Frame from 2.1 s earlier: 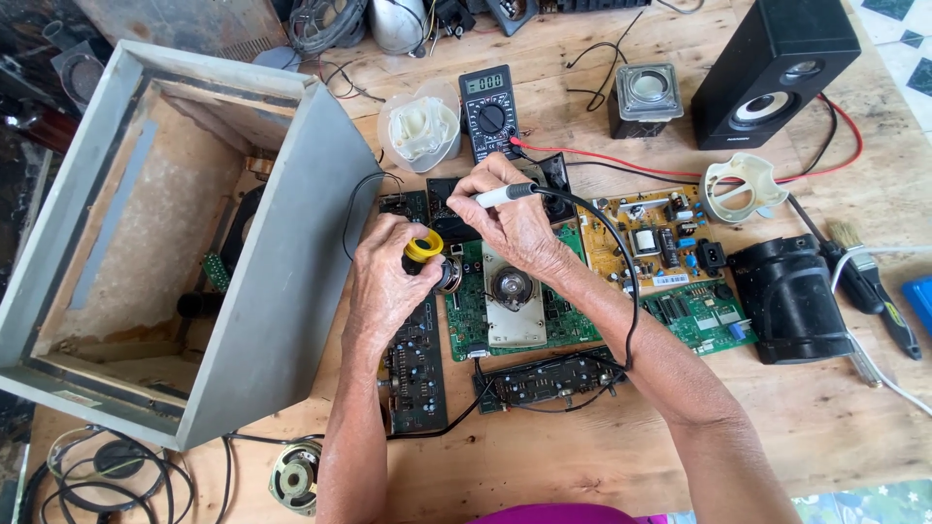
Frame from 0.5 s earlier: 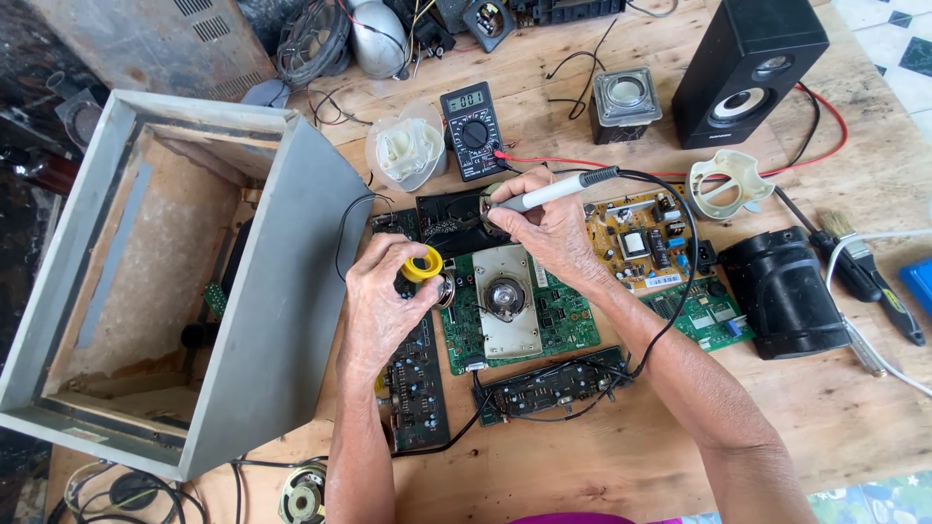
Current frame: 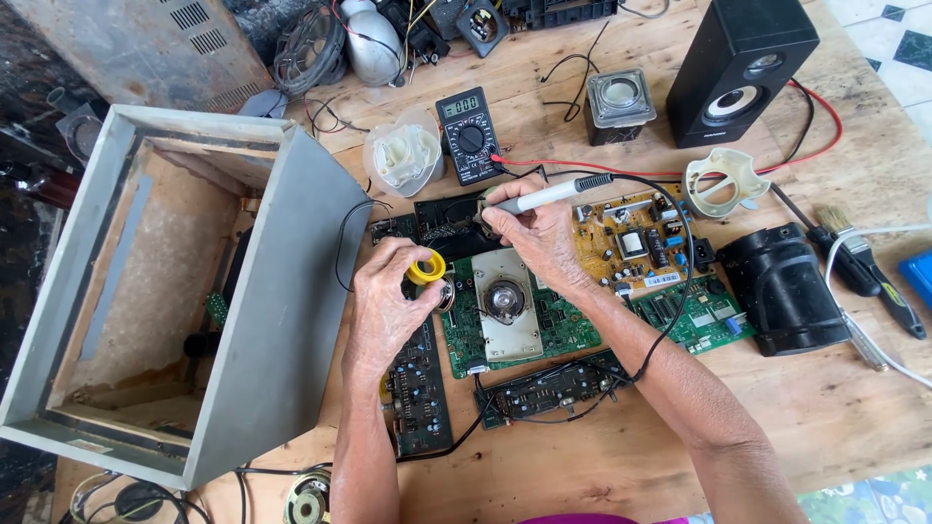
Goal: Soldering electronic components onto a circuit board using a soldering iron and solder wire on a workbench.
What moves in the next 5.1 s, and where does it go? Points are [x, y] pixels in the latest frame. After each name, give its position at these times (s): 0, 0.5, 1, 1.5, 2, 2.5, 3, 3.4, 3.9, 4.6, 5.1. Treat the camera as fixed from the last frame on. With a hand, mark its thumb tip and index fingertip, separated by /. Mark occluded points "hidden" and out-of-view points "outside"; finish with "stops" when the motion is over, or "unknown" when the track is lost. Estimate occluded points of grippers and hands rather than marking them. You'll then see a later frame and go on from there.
white and gray soldering iron: [543, 196] [540, 202] [529, 215] [524, 220] [523, 221] [515, 237] [515, 235] [515, 235] [516, 235] [516, 235] [516, 245]
right hand: [486, 208]/[493, 196] [487, 210]/[491, 201] [476, 217]/[480, 206] [473, 224]/[476, 211] [473, 226]/[475, 215] [466, 237]/[465, 228] [469, 235]/[466, 225] [469, 235]/[466, 227] [468, 237]/[465, 228] [468, 236]/[466, 227] [468, 243]/[464, 236]

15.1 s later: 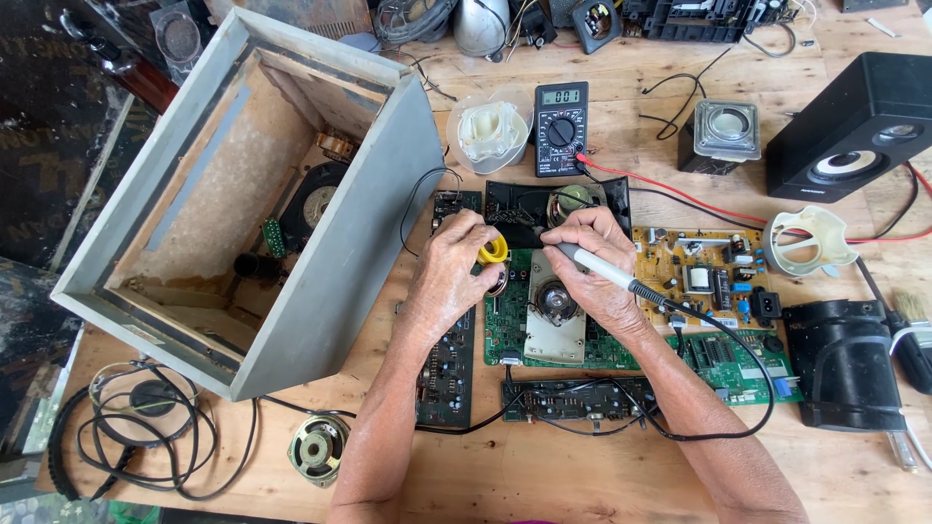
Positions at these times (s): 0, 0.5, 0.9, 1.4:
white and gray soldering iron: [600, 266] [600, 266] [600, 267] [687, 276]
yellow solder wire spool: [489, 252] [485, 250] [483, 248] [458, 264]
left hand: [500, 266]/[497, 242] [495, 266]/[492, 240] [493, 265]/[490, 239] [475, 278]/[458, 258]
right hand: [548, 243]/[545, 236] [548, 242]/[545, 236] [546, 243]/[546, 236] [605, 237]/[613, 230]

